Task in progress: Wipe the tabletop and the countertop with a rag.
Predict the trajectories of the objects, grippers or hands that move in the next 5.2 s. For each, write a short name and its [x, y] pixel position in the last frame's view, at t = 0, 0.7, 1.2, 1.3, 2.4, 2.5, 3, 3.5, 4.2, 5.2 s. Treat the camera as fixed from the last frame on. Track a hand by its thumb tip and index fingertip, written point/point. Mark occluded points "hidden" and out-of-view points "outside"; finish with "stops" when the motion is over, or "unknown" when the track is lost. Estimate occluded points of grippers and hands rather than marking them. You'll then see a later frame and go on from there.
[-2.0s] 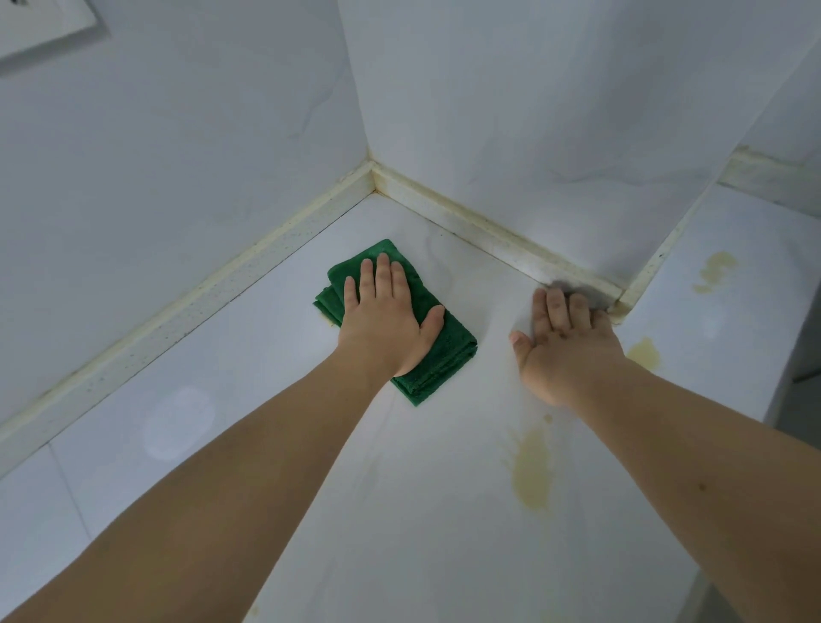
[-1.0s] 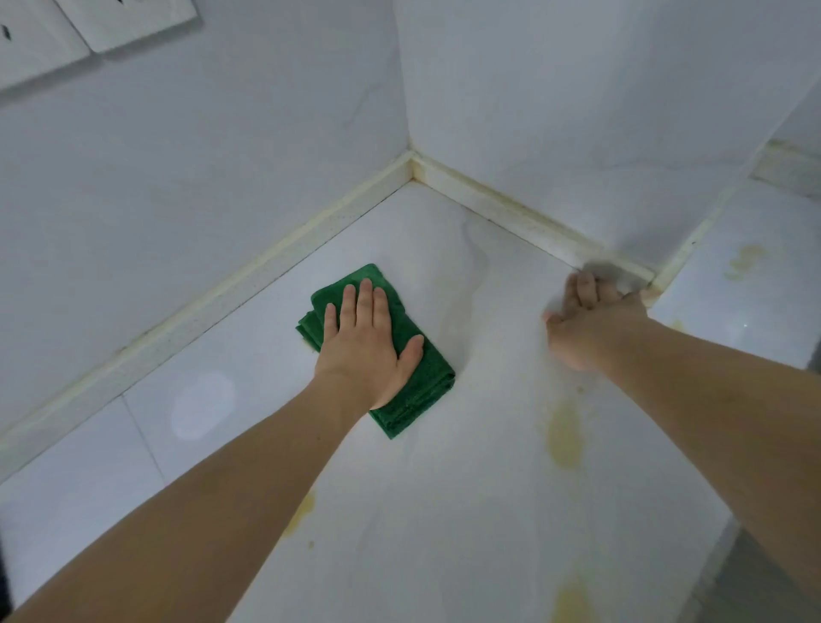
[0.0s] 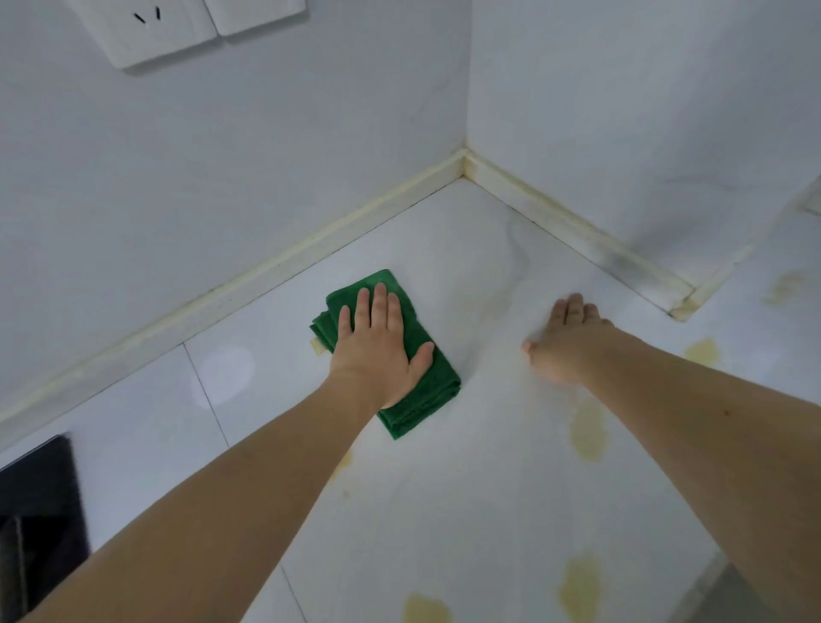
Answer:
green folded rag: [386, 352] [372, 376] [364, 369] [364, 384] [342, 410] [336, 400] [313, 412] [292, 433] [278, 504] [288, 615]
left hand: [428, 338]/[390, 290] [410, 352]/[370, 309] [402, 342]/[364, 302] [402, 356]/[365, 313] [380, 383]/[341, 335] [374, 374]/[336, 329] [350, 384]/[313, 338] [332, 404]/[293, 356] [317, 475]/[274, 409] [335, 575]/[275, 500]
right hand: [533, 334]/[566, 299] [479, 379]/[503, 339] [480, 378]/[502, 337] [480, 378]/[502, 337] [481, 383]/[504, 340] stops

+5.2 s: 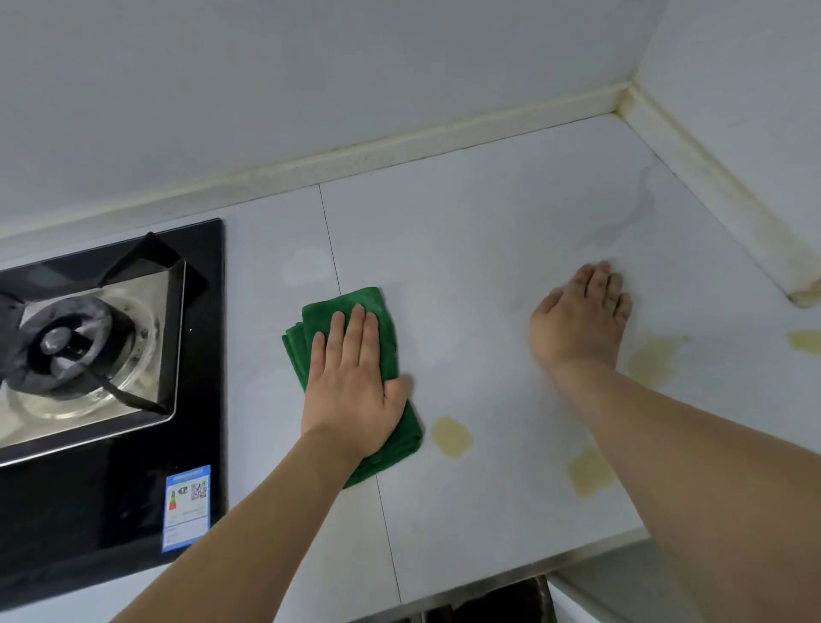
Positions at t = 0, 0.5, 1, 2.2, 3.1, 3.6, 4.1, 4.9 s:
green folded rag: [354, 385] [356, 375] [363, 399] [389, 426] [410, 409] [431, 442] [426, 397] [462, 445]
left hand: [398, 371]/[365, 310] [398, 362]/[371, 299] [408, 388]/[379, 319] [440, 412]/[407, 342] [460, 391]/[421, 325] [483, 427]/[438, 357] [477, 383]/[438, 317] [507, 426]/[465, 353]

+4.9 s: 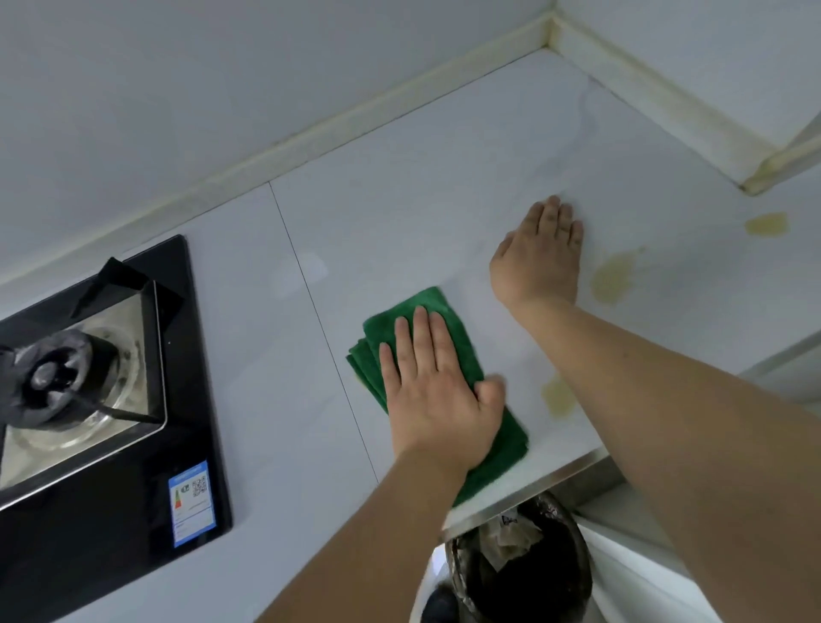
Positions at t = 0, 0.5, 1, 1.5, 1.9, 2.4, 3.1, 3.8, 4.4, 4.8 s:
green folded rag: [437, 393] [402, 322] [402, 319] [433, 362] [459, 378] [461, 334] [475, 292] [536, 358] [515, 286] [554, 320]
left hand: [477, 367]/[425, 306] [441, 298]/[392, 255] [441, 298]/[395, 253] [476, 342]/[425, 290] [507, 357]/[454, 298] [500, 315]/[452, 266] [519, 273]/[470, 228] [580, 334]/[535, 275] [551, 266]/[510, 220] [594, 301]/[546, 250]
right hand: [518, 236]/[548, 204] [569, 206]/[593, 176] [701, 298]/[772, 281] [705, 300]/[769, 283] [703, 301]/[768, 282] [704, 301]/[770, 282] [701, 300]/[769, 280] [703, 299]/[768, 281] [743, 288]/[759, 289] [772, 288]/outside

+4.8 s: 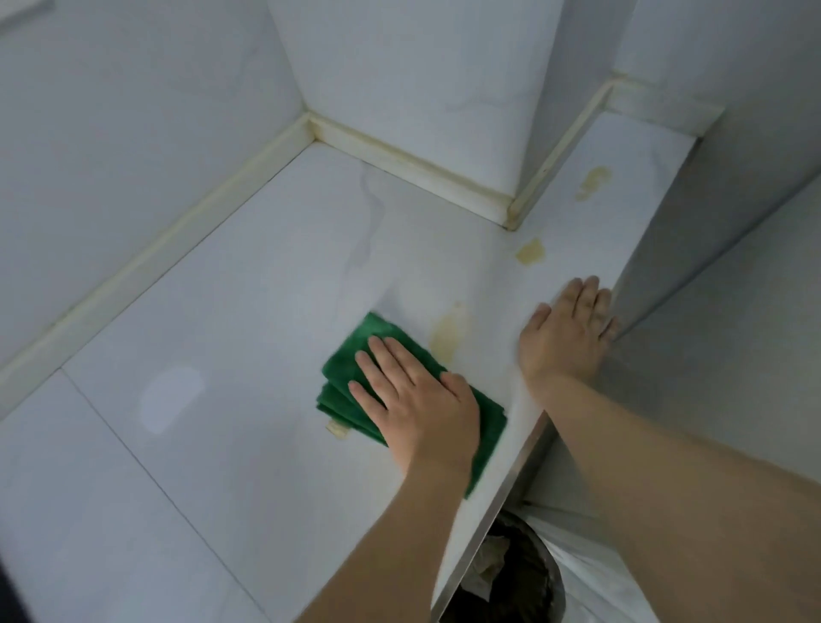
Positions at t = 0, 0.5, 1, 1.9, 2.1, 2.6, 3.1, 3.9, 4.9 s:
green folded rag: [413, 401] [372, 349] [447, 381] [402, 333] [454, 359] [399, 307] [476, 338] [476, 338] [511, 331]
left hand: [436, 373]/[380, 342] [392, 327]/[344, 297] [471, 357]/[422, 323] [422, 300]/[371, 273] [477, 321]/[427, 296] [413, 277]/[370, 249] [448, 291]/[414, 262] [358, 262]/[331, 235] [357, 263]/[332, 236]
right hand: [552, 305]/[587, 277] [551, 304]/[584, 280] [574, 314]/[584, 283] [573, 259]/[607, 237] [571, 260]/[605, 239] [571, 259]/[603, 238] [571, 258]/[603, 238] [495, 266]/[501, 232] [470, 333]/[470, 300]

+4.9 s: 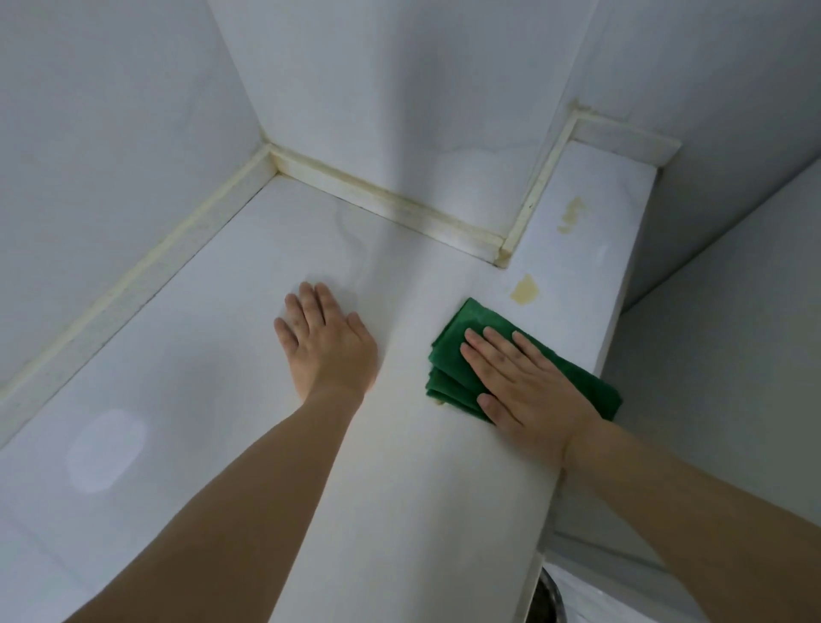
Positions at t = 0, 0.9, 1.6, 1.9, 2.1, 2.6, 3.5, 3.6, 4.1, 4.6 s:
green folded rag: [520, 379] [502, 349] [538, 345] [536, 340] [526, 321] [543, 332] [561, 298] [566, 301] [567, 286] [574, 271]
left hand: [345, 315]/[313, 285] [346, 314]/[312, 285] [347, 317]/[313, 286] [384, 255]/[345, 234] [402, 236]/[350, 226] stops
right hand: [480, 386]/[471, 346] [464, 355]/[453, 310] [500, 350]/[494, 306] [496, 348]/[490, 308] [487, 330]/[474, 285] [507, 333]/[503, 297] [532, 302]/[521, 261] [538, 305]/[529, 264] [539, 297]/[525, 256] [543, 277]/[527, 239]

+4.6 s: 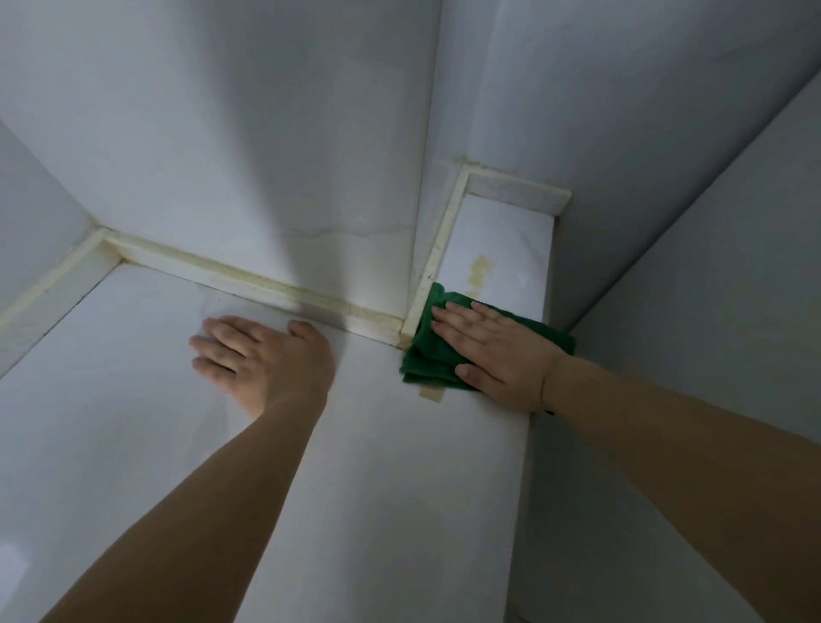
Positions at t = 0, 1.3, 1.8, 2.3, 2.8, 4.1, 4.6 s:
green folded rag: [486, 347] [495, 311] [502, 295] [501, 291] [500, 288] [508, 235] [521, 250]
left hand: [288, 329]/[218, 324] [287, 329]/[217, 324] [288, 329]/[218, 324] [288, 329]/[219, 323] [287, 328]/[217, 323] [283, 314]/[226, 294] [283, 313]/[229, 294]
right hand: [453, 360]/[432, 313] [452, 313]/[451, 270] [462, 288]/[464, 249] [462, 283]/[463, 247] [462, 279]/[463, 244] [468, 225]/[476, 206] [494, 235]/[527, 215]

